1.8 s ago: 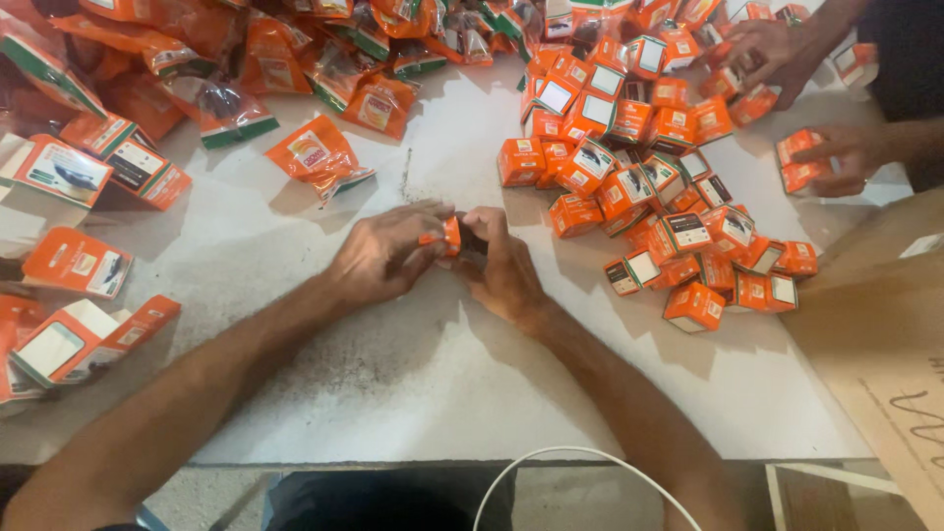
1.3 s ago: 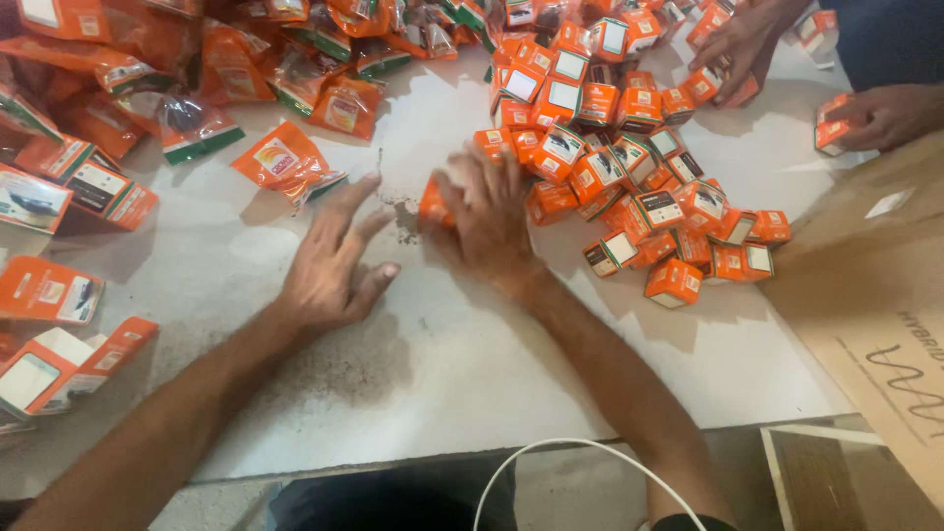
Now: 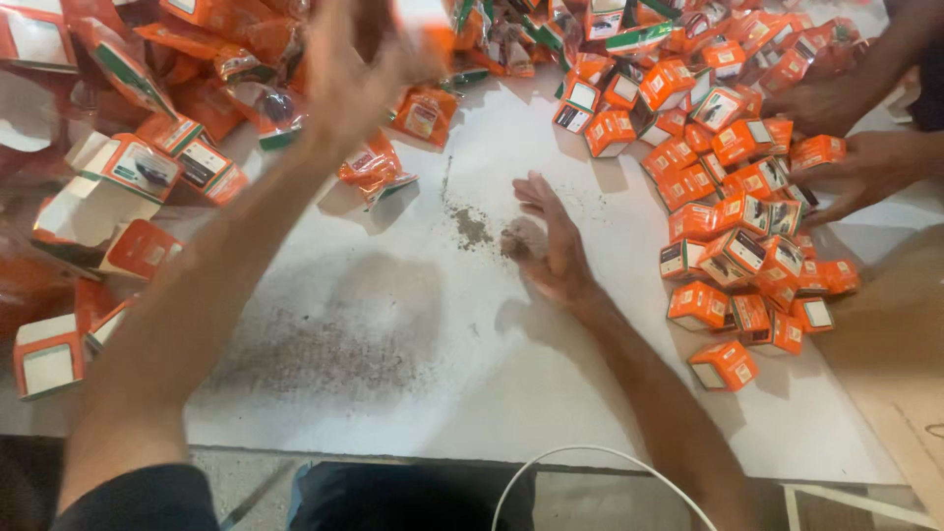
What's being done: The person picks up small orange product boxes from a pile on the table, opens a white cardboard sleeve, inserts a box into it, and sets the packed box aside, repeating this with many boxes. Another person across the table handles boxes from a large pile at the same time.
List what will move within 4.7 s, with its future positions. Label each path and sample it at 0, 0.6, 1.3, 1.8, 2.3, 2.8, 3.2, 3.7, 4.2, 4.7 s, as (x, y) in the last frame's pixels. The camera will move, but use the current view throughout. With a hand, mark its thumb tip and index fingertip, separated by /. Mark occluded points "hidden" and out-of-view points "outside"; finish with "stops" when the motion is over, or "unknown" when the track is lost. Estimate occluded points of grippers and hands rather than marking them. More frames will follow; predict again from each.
small orange box: hidden (480, 261) (498, 258) (498, 262) (491, 264) (470, 267) (467, 258) (471, 266) (479, 271) (581, 196)
small orange box: hidden (430, 129) (480, 149) stops
orange and green plastic pouch: (373, 167) (395, 179) (486, 249) (485, 252) (481, 260) (465, 273) hidden hidden hidden hidden
right hand: (503, 242)/(528, 180) (476, 292)/(487, 247) (478, 296)/(489, 254) (487, 297)/(491, 253) (471, 298)/(488, 256) (468, 298)/(483, 250) (470, 288)/(472, 251) (468, 291)/(478, 269) (470, 288)/(493, 262) (529, 244)/(561, 215)

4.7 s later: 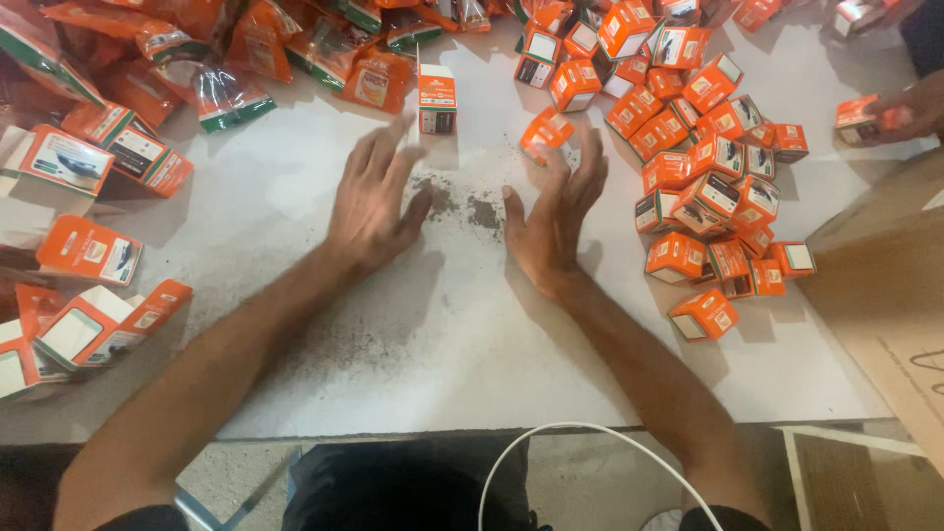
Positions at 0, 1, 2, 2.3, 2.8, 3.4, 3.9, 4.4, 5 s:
small orange box: (547, 133) (581, 104) stops
small orange box: (437, 102) (470, 195) (462, 199) (448, 195) (447, 198) (466, 201) (542, 99) stops
small orange box: (83, 329) (83, 329) (83, 329) (83, 329) (83, 329) (83, 329) (80, 305) (459, 182) (439, 219)
orange and green plastic pouch: (378, 80) (426, 156) (448, 196) hidden hidden hidden hidden hidden hidden
orange and green plastic pouch: (229, 96) (229, 96) (229, 96) (229, 96) (229, 96) (229, 96) (229, 96) (229, 96) (327, 159)
left hand: (436, 194)/(423, 144) (413, 179)/(417, 151) (460, 203)/(433, 170) (456, 196)/(440, 186) (440, 197)/(443, 184) (448, 236)/(456, 208) (153, 303)/(70, 285) (408, 244)/(426, 207) (332, 177)/(321, 155)
right hand: (501, 193)/(529, 156) (461, 229)/(478, 187) (458, 231)/(472, 181) (456, 229)/(459, 184) (452, 230)/(461, 201) (460, 229)/(468, 194) (465, 203)/(495, 157) (463, 216)/(454, 176) (428, 249)/(438, 213)

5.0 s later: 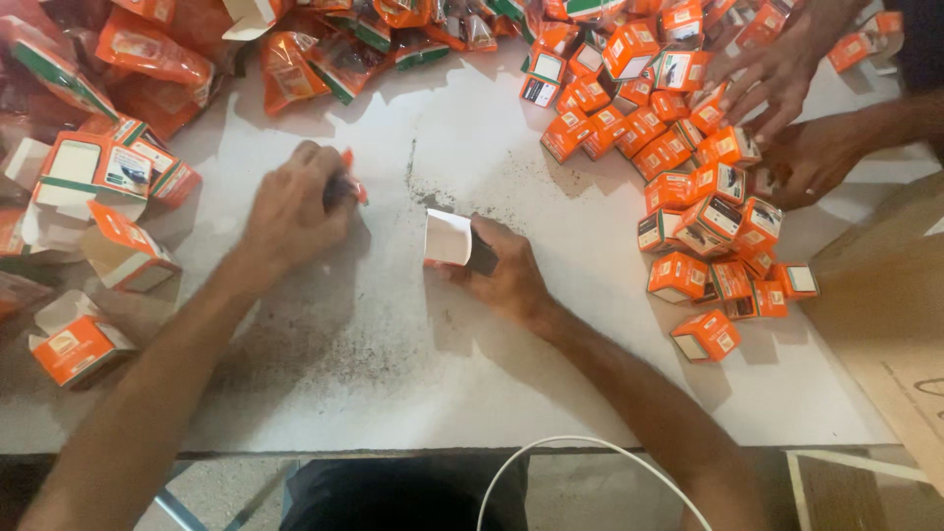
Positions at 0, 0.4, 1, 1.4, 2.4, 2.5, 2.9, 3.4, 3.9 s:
small orange box: (454, 243) (468, 246) (442, 235) (438, 231) (455, 236) (450, 233) (546, 155) stops
small orange box: (91, 171) (91, 171) (91, 171) (91, 171) (91, 171) (91, 171) (85, 159) (455, 212) (442, 237)
orange and green plastic pouch: (344, 180) (454, 230) (439, 238) hidden hidden hidden hidden hidden hidden
orange and green plastic pouch: (289, 71) (289, 71) (289, 71) (289, 71) (289, 71) (289, 71) (289, 71) (289, 71) (316, 140)
left hand: (348, 198)/(338, 177) (437, 262)/(439, 245) (438, 233)/(419, 195) (432, 231)/(440, 214) (443, 264)/(448, 241) (438, 270)/(447, 246) (159, 184)/(73, 133) (369, 161)/(392, 110) (313, 162)/(318, 131)
right hand: (442, 271)/(453, 236) (445, 264)/(449, 225) (446, 272)/(455, 221) (444, 265)/(443, 224) (447, 261)/(472, 214) (446, 262)/(458, 215) (480, 212)/(524, 161) (449, 247)/(466, 190) (443, 266)/(450, 220)

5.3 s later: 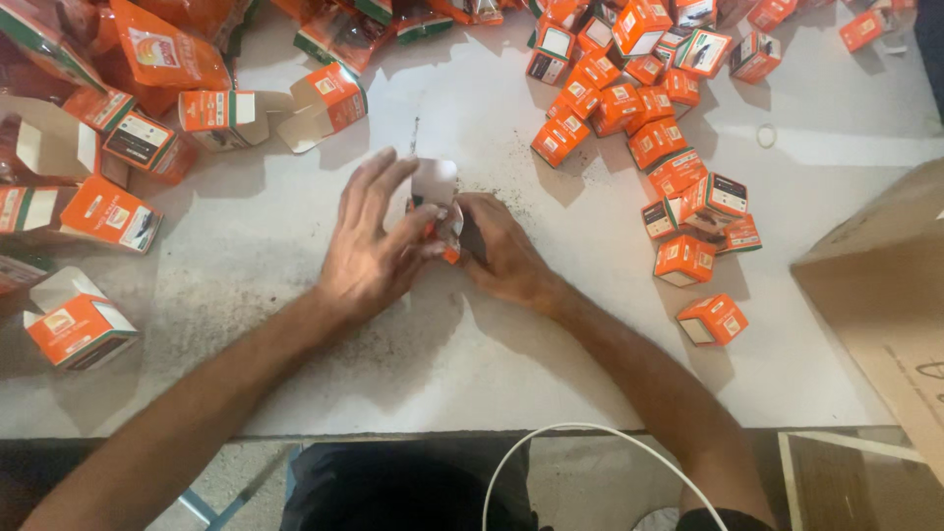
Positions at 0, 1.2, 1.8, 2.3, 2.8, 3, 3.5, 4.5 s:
small orange box: (440, 215) (438, 203) (431, 211) (442, 218) (443, 222) (442, 222) (440, 217) (526, 141)
small orange box: (327, 102) (327, 102) (327, 102) (327, 102) (327, 102) (327, 102) (327, 102) (508, 168)
orange and green plastic pouch: (438, 230) (435, 205) hidden hidden hidden hidden hidden hidden
left hand: (440, 243)/(427, 203) (437, 212)/(424, 196) (432, 204)/(421, 202) (430, 245)/(446, 213) (428, 241)/(434, 225) (428, 241)/(436, 220) (413, 248)/(430, 230) (449, 167)/(485, 137)
right hand: (457, 252)/(451, 203) (446, 243)/(466, 183) (447, 244)/(444, 213) (453, 243)/(474, 208) (449, 244)/(471, 208) (451, 243)/(470, 207) (456, 239)/(455, 217) (472, 206)/(494, 150)

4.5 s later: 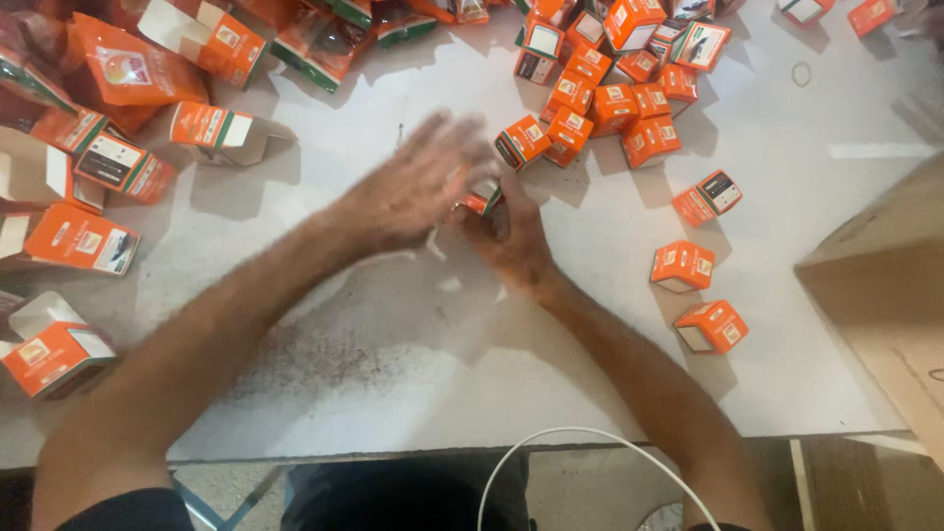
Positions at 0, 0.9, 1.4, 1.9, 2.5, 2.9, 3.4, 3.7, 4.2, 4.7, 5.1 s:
small orange box: (481, 196) (443, 224) (444, 228) (426, 220) (420, 221) (430, 237) (442, 228) (462, 202) (464, 154) stops
small orange box: (214, 130) (214, 130) (214, 130) (214, 130) (214, 130) (214, 130) (214, 130) (214, 130) (449, 202) (346, 261) (346, 261)
orange and green plastic pouch: (320, 50) (361, 203) (441, 242) (427, 232) hidden hidden hidden hidden hidden hidden hidden
orange and green plastic pouch: hidden (325, 107) (325, 107) (325, 107) (325, 107) (325, 107) (325, 107) (325, 107) (325, 107) (357, 115) (396, 155)
left hand: (432, 182)/(467, 151) (371, 236)/(356, 204) (440, 265)/(439, 227) (415, 225)/(402, 200) (408, 218)/(416, 214) (417, 269)/(429, 231) (421, 273)/(429, 244) (378, 246)/(397, 193) (416, 236)/(420, 191) (384, 131)/(363, 110) (412, 184)/(396, 150)
right hand: (458, 222)/(479, 162) (432, 268)/(453, 227) (435, 273)/(444, 228) (431, 268)/(446, 210) (438, 256)/(424, 214) (435, 266)/(457, 232) (436, 271)/(444, 204) (454, 239)/(458, 175) (432, 256)/(462, 176) (413, 275)/(428, 189) (352, 362)/(342, 274)

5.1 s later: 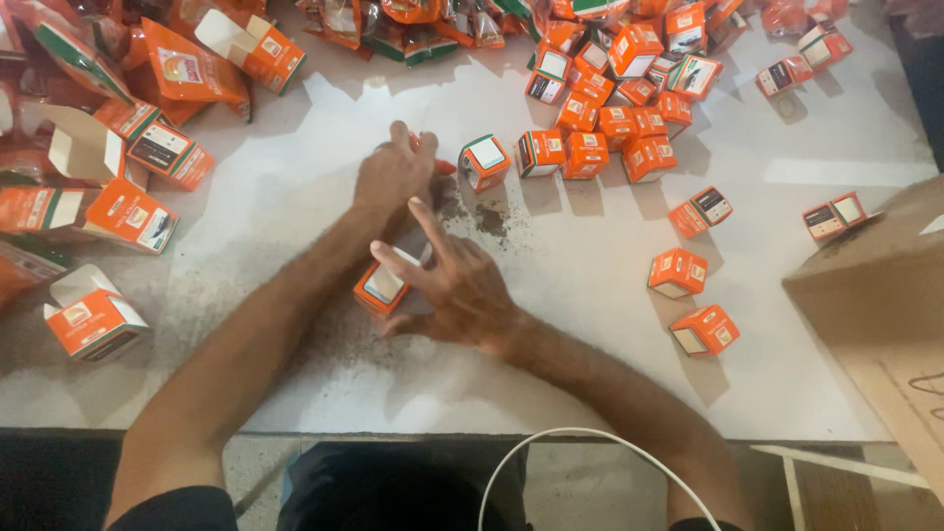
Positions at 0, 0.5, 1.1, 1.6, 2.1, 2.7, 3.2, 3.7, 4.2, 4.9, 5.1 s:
small orange box: (386, 282) (414, 271) (448, 208) (451, 212) (441, 214) (435, 213) (434, 212) (446, 230) (454, 217) (536, 159) (558, 147)
small orange box: (263, 53) (263, 53) (263, 53) (263, 53) (263, 53) (263, 53) (263, 53) (263, 53) (263, 53) (263, 53) (287, 50)
orange and green plastic pouch: (423, 153) (396, 163) (445, 240) (447, 219) (435, 219) (438, 219) hidden hidden hidden hidden hidden
left hand: (436, 182)/(423, 149) (421, 176)/(400, 156) (443, 270)/(442, 252) (445, 249)/(452, 198) (446, 228)/(436, 219) (435, 207)/(421, 200) (421, 209)/(443, 202) (442, 251)/(453, 216) (444, 253)/(452, 233) (348, 92)/(325, 48) (329, 81)/(296, 27)
right hand: (380, 330)/(377, 248) (404, 299)/(416, 272) (446, 245)/(461, 188) (442, 258)/(452, 199) (446, 263)/(452, 206) (441, 249)/(462, 195) (449, 252)/(438, 202) (457, 255)/(470, 211) (448, 253)/(459, 187) (492, 180)/(509, 126) (467, 197)/(480, 149)

